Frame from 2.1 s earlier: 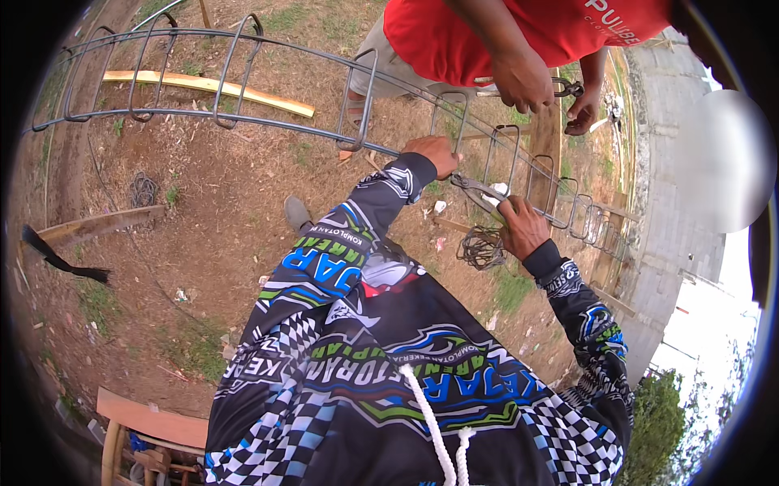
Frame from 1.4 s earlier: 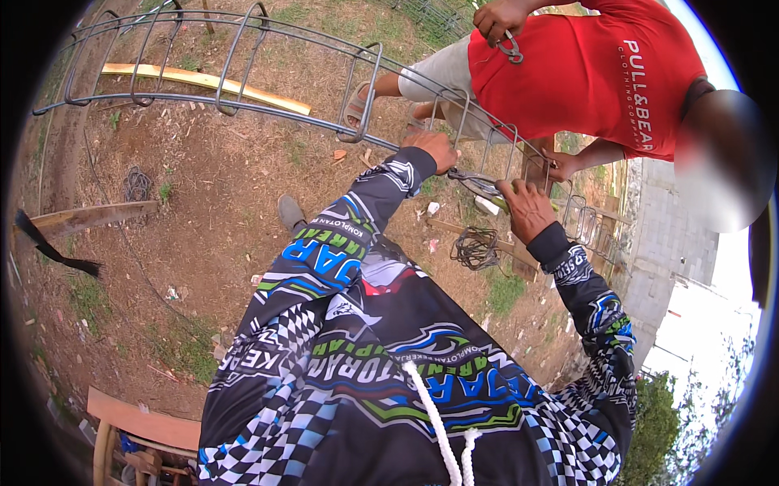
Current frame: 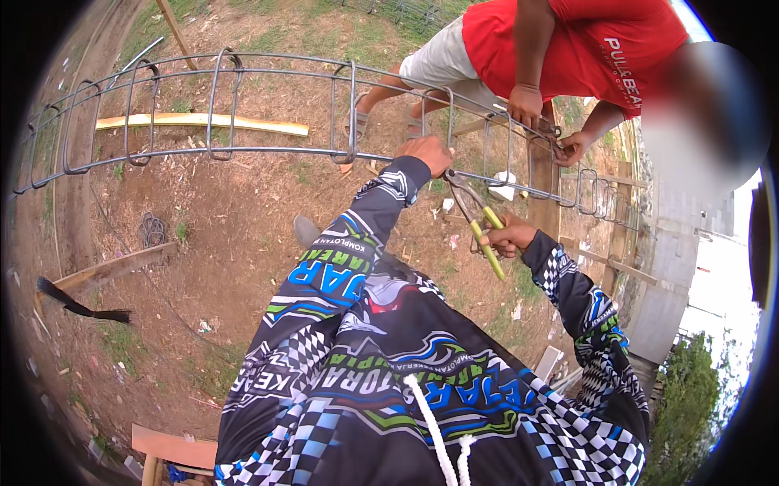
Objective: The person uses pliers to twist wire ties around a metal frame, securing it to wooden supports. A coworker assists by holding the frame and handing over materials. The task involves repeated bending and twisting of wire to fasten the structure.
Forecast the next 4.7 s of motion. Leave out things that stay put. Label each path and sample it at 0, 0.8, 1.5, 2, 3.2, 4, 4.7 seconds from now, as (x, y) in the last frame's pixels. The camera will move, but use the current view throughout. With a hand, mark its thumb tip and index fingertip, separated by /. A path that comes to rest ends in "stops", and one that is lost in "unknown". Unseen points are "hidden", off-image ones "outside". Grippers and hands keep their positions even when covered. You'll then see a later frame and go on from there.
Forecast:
pliers with yellow-green handles: (475, 216) (609, 227) (479, 186) (485, 159) (485, 179) (482, 183) (478, 186)
right hand: (485, 230)/(485, 233) (606, 233)/(590, 226) (505, 212)/(494, 189) (513, 159)/(483, 142) (506, 201)/(510, 178) (505, 207)/(516, 181) (495, 216)/(504, 194)

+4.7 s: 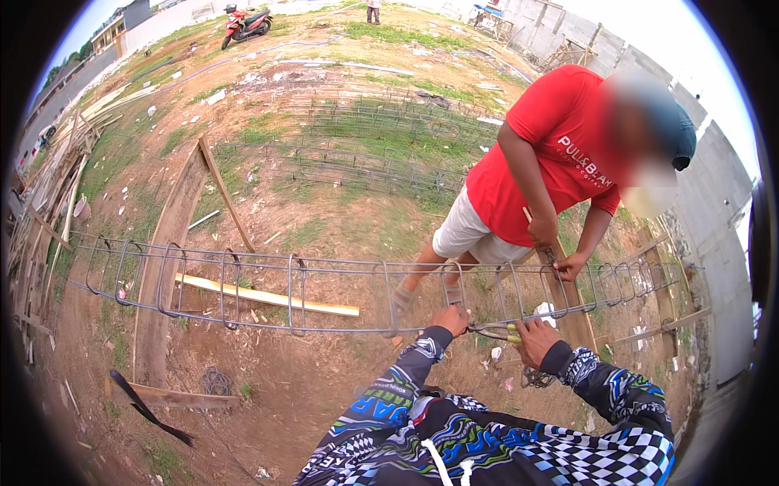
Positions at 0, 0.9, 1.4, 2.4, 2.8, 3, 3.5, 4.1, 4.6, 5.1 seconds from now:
pliers with yellow-green handles: (498, 332) (451, 350) (399, 375) (424, 271) (481, 307) (478, 329) (467, 373) (415, 333) (420, 334) (423, 332)
thin piece of tie wire: hidden (433, 332) (365, 355) (294, 378) (254, 379) (266, 351) (311, 318) (378, 316) (387, 313) (391, 317)
left hand: (469, 312)/(459, 322) (440, 342)/(442, 336) (363, 363)/(360, 356) (292, 382)/(297, 384) (252, 382)/(257, 385) (263, 356)/(268, 360) (311, 325)/(315, 329) (377, 312)/(378, 316) (387, 301)/(390, 307) (390, 319)/(387, 319)
right hand: (517, 351)/(521, 330) (476, 365)/(457, 367) (461, 391)/(423, 374) (429, 300)/(437, 285) (462, 305)/(473, 297) (474, 315)/(480, 308) (488, 367)/(479, 362) (418, 330)/(426, 331) (421, 331)/(428, 329) (400, 319)/(408, 313)

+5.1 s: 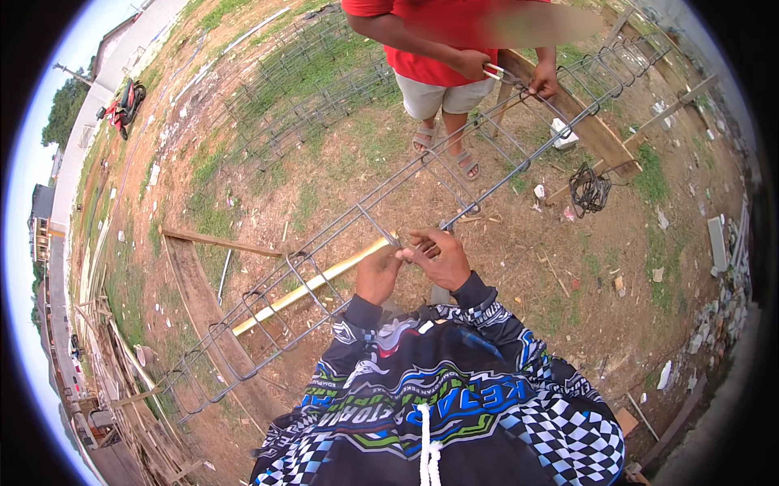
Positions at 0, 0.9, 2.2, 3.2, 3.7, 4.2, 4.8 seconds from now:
thin piece of tie wire: (400, 250) (423, 254) (411, 259) (421, 263) (413, 262) (420, 266) (418, 245)
left hand: (402, 253)/(401, 251) (411, 263)/(409, 269) (397, 247)/(394, 241) (412, 249)/(407, 255) (410, 244)/(407, 255) (410, 246)/(405, 257) (420, 242)/(411, 251)
right hand: (408, 249)/(412, 236) (450, 237)/(457, 221) (419, 271)/(422, 271) (423, 269)/(417, 269) (419, 272)/(412, 270) (436, 285)/(437, 281) (429, 235)/(429, 230)

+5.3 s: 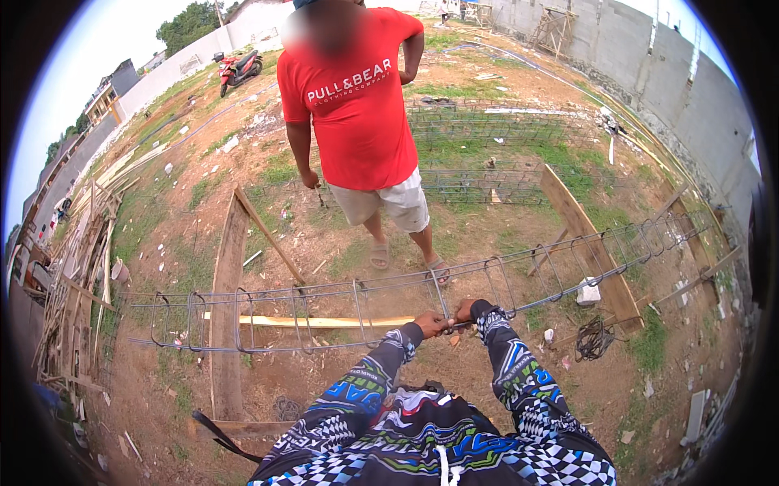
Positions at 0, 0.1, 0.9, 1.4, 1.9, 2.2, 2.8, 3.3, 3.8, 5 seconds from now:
pliers with yellow-green handles: (458, 324) (458, 324) (458, 324) (458, 324) (458, 324) (458, 324) (458, 324) (458, 324) (472, 318) (492, 289)
right hand: (455, 325)/(460, 328) (450, 323)/(453, 325) (457, 343)/(460, 339) (451, 340)/(450, 343) (450, 345)/(457, 345) (451, 339)/(451, 346) (452, 344)/(457, 330) (452, 337)/(460, 338) (472, 325)/(476, 333) (510, 285)/(521, 284)

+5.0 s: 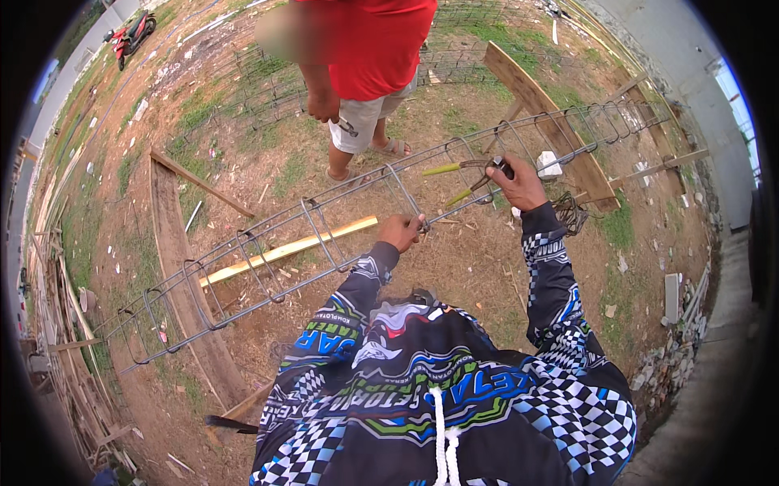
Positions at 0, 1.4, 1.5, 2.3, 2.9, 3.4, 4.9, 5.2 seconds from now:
pliers with yellow-green handles: (471, 177) (460, 267) (460, 267) (464, 263) (463, 250) (447, 271) (429, 274) (430, 277)
left hand: (422, 218)/(416, 231) (431, 225)/(424, 235) (431, 225)/(424, 235) (436, 220)/(432, 229) (428, 209)/(434, 218) (424, 207)/(429, 216) (420, 219)/(408, 236) (423, 217)/(411, 233)
right hand: (489, 170)/(500, 168) (461, 275)/(460, 267) (459, 275)/(459, 267) (469, 289)/(474, 271) (474, 267)/(476, 240) (455, 275)/(448, 285) (425, 292)/(429, 291) (431, 295)/(420, 296)

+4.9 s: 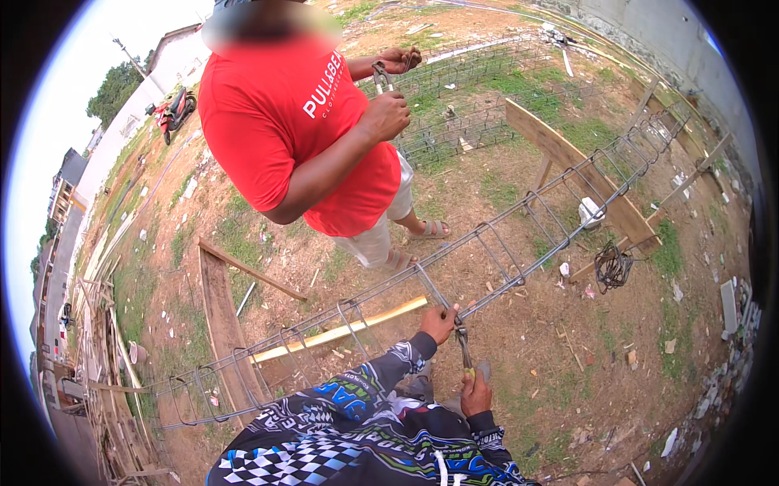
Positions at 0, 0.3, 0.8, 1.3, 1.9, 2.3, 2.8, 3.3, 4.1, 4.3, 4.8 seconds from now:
pliers with yellow-green handles: (466, 360) (465, 364) (470, 354) (466, 352) (479, 375) (479, 369) (480, 363) (483, 361) (485, 351) (482, 354) (508, 349)
left hand: (456, 307)/(447, 323) (458, 305)/(449, 321) (459, 306)/(447, 321) (452, 308)/(443, 313) (476, 374)/(482, 368) (479, 381)/(493, 375) (485, 383)/(499, 375) (487, 382)/(499, 374) (478, 356)/(472, 350) (484, 338)/(490, 342) (493, 349)/(487, 352)
right hand: (465, 376)/(469, 373) (468, 380)/(458, 381) (468, 380)/(476, 374) (463, 382)/(477, 374) (468, 390)/(478, 386) (468, 394)/(472, 393) (475, 395)/(479, 395) (479, 394)/(484, 389) (495, 365)/(488, 378) (487, 381)/(482, 383) (527, 385)/(514, 367)

